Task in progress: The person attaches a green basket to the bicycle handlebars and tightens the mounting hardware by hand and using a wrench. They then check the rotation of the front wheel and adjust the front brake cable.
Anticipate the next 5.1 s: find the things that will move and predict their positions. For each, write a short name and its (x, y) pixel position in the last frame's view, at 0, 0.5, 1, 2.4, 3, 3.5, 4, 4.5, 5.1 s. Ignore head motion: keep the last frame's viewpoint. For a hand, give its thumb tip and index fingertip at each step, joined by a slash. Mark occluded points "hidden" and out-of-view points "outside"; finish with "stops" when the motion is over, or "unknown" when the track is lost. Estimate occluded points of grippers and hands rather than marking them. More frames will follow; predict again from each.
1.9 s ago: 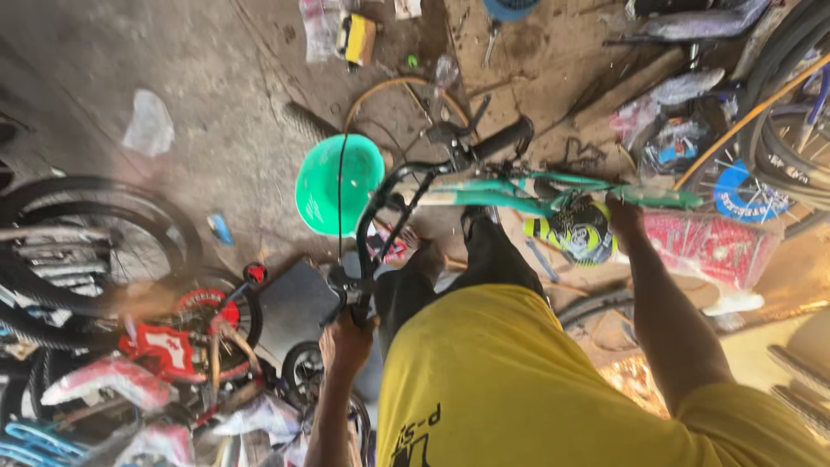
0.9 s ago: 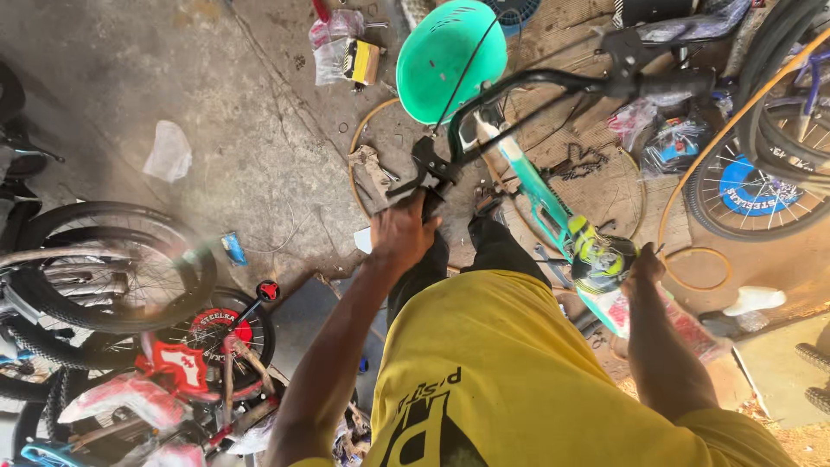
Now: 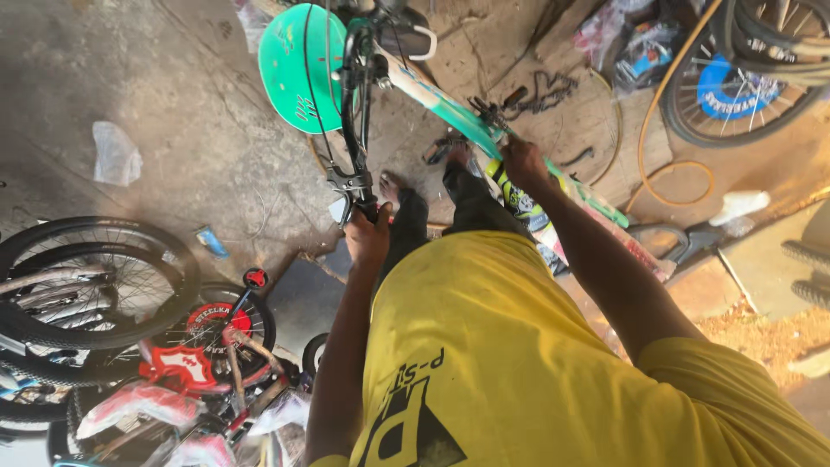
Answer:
green children's bicycle with basket: (467, 125) (433, 92) (447, 109) (462, 97) (392, 126) (380, 135) (405, 121) (422, 128) (382, 136)
left hand: (390, 207)/(369, 209) (370, 196)/(348, 192) (368, 199)/(352, 198) (369, 91)/(353, 76) (355, 183)/(338, 169) (294, 171)/(298, 171) (323, 71)/(336, 77) (335, 55)/(337, 52) (281, 141)/(282, 138)
right hand: (502, 146)/(504, 139) (432, 106)/(437, 83) (399, 81)/(381, 53) (494, 195)/(500, 190) (361, 153)/(363, 140) (375, 97)/(379, 93) (342, 84)/(345, 90) (337, 91)/(343, 100) (348, 106)/(347, 105)

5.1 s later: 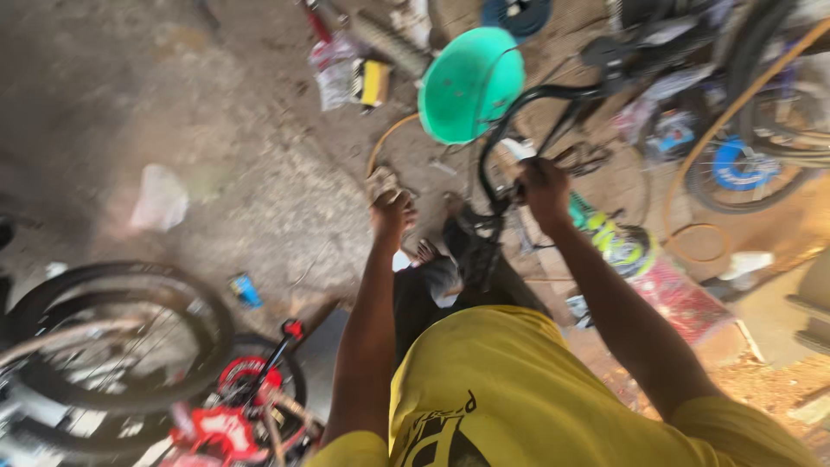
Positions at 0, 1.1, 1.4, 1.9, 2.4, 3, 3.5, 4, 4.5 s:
green children's bicycle with basket: (558, 192) (605, 199) stops
large silver open-ended wrench: outside outside outside outside outside outside (107, 80) (135, 277) hidden
left hand: (405, 192)/(398, 188) (146, 172)/(141, 150) (84, 172)/(85, 164) outside outside outside outside (172, 38)/(174, 30) (386, 98)/(378, 99)
right hand: (524, 164)/(518, 163) (326, 136)/(323, 133) (181, 83)/(184, 82) outside outside outside (136, 95)/(136, 99) (148, 261)/(160, 263) (185, 250)/(195, 254)

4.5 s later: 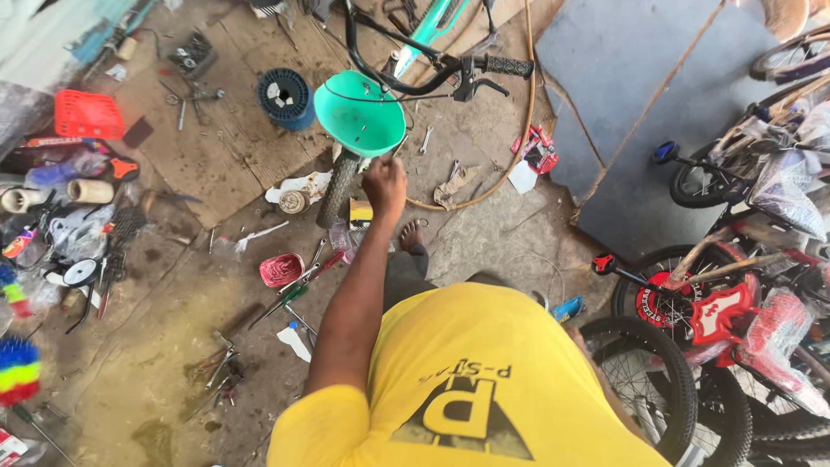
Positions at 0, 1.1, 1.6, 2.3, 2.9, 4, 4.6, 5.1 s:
green children's bicycle with basket: (415, 45) outside outside outside outside (390, 12) outside outside
large silver open-ended wrench: hidden (498, 24) (411, 23) (378, 1) (425, 61) (434, 99) (354, 5) (346, 2)
left hand: (392, 160)/(394, 168) (369, 111)/(383, 121) (375, 110)/(374, 117) (379, 107)/(378, 106) (379, 114)/(376, 114) (381, 130)/(372, 125) (388, 97)/(379, 109) (385, 115)/(383, 113)
right hand: (534, 314)/(537, 309) (490, 34)/(489, 37) (405, 56)/(404, 59) (380, 56)/(387, 53) (417, 81)/(426, 88) (412, 96)/(418, 100) (377, 68)/(366, 62) (372, 68)/(372, 57)

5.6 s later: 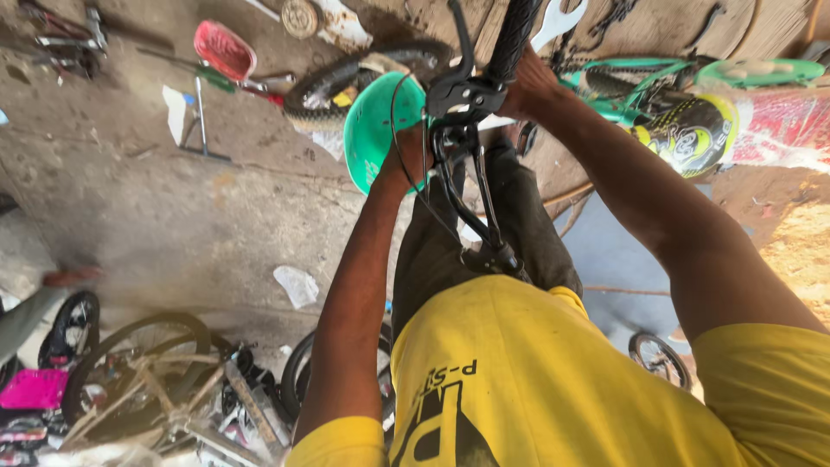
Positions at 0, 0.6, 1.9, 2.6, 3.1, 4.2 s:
green children's bicycle with basket: (590, 93) (584, 98) (566, 87) (557, 119) (574, 115) (547, 110)
large silver open-ended wrench: (545, 39) (549, 52) (559, 110) (548, 142) (508, 165) (571, 85)
left hand: (438, 146)/(438, 135) (449, 149)/(437, 140) (424, 144)/(427, 124) (432, 226)/(421, 212) (517, 255)/(518, 250) (517, 240)/(495, 250)
right hand: (475, 104)/(478, 77) (490, 117)/(476, 87) (490, 119)/(499, 114) (527, 162)/(522, 162) (494, 192)/(498, 180) (563, 87)/(558, 91)

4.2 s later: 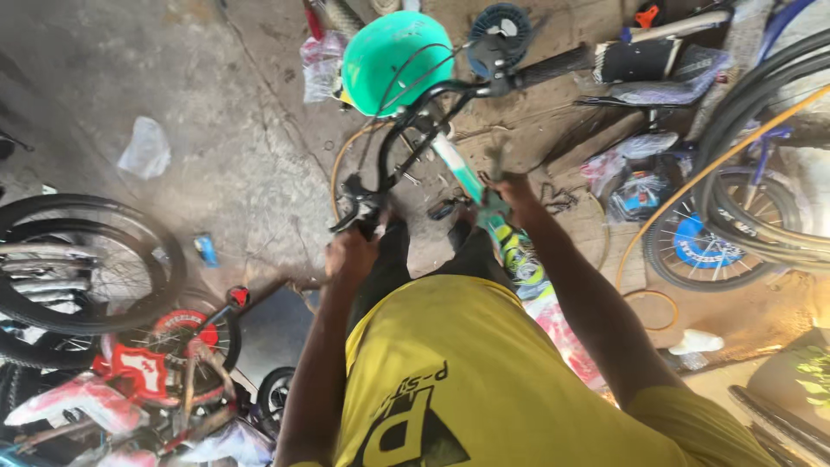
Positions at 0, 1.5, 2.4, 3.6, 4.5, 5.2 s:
green children's bicycle with basket: (469, 182) (476, 178) (472, 181) (469, 179) (471, 186) (435, 209)
large silver open-ended wrench: (493, 182) (467, 136) (462, 138) (474, 142) (548, 195) (483, 130)
left hand: (381, 234)/(360, 230) (380, 235)/(371, 233) (380, 234)/(375, 230) (382, 236)/(377, 229) (385, 234)/(370, 223) (372, 284)/(373, 258)
right hand: (488, 177)/(484, 178) (466, 120)/(462, 132) (457, 124)/(455, 128) (468, 144)/(455, 121) (538, 206)/(540, 187) (447, 148)/(455, 146)

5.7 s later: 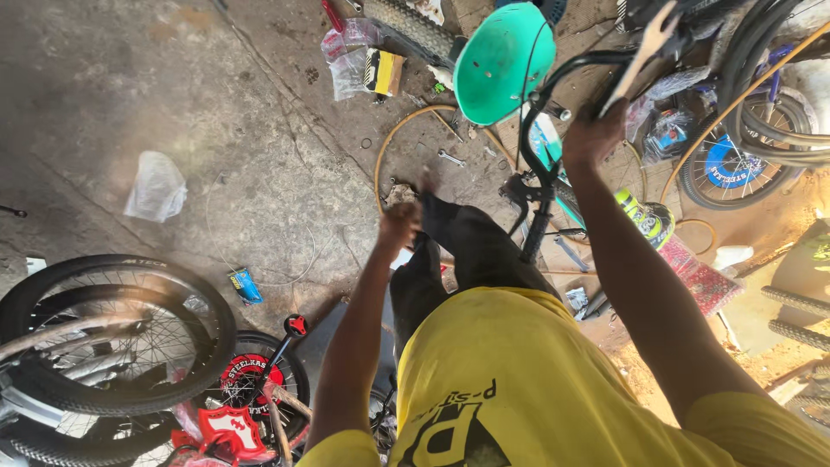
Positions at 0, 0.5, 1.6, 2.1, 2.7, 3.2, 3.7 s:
green children's bicycle with basket: (560, 175) (555, 136) (554, 86) (557, 79) (618, 95) (598, 85) (613, 47)
large silver open-ended wrench: (633, 71) (626, 105) (628, 136) (613, 135) (594, 99) (638, 59) (660, 37)
left hand: (417, 208)/(419, 209) (428, 81)/(440, 92) (459, 68)/(464, 63) (466, 60)/(475, 48) outside outside outside
right hand: (593, 100)/(607, 98) (573, 136)/(605, 130) (585, 141)/(596, 145) (579, 133)/(595, 132) (579, 105)/(591, 110) (610, 68)/(618, 88) (636, 41)/(639, 65)

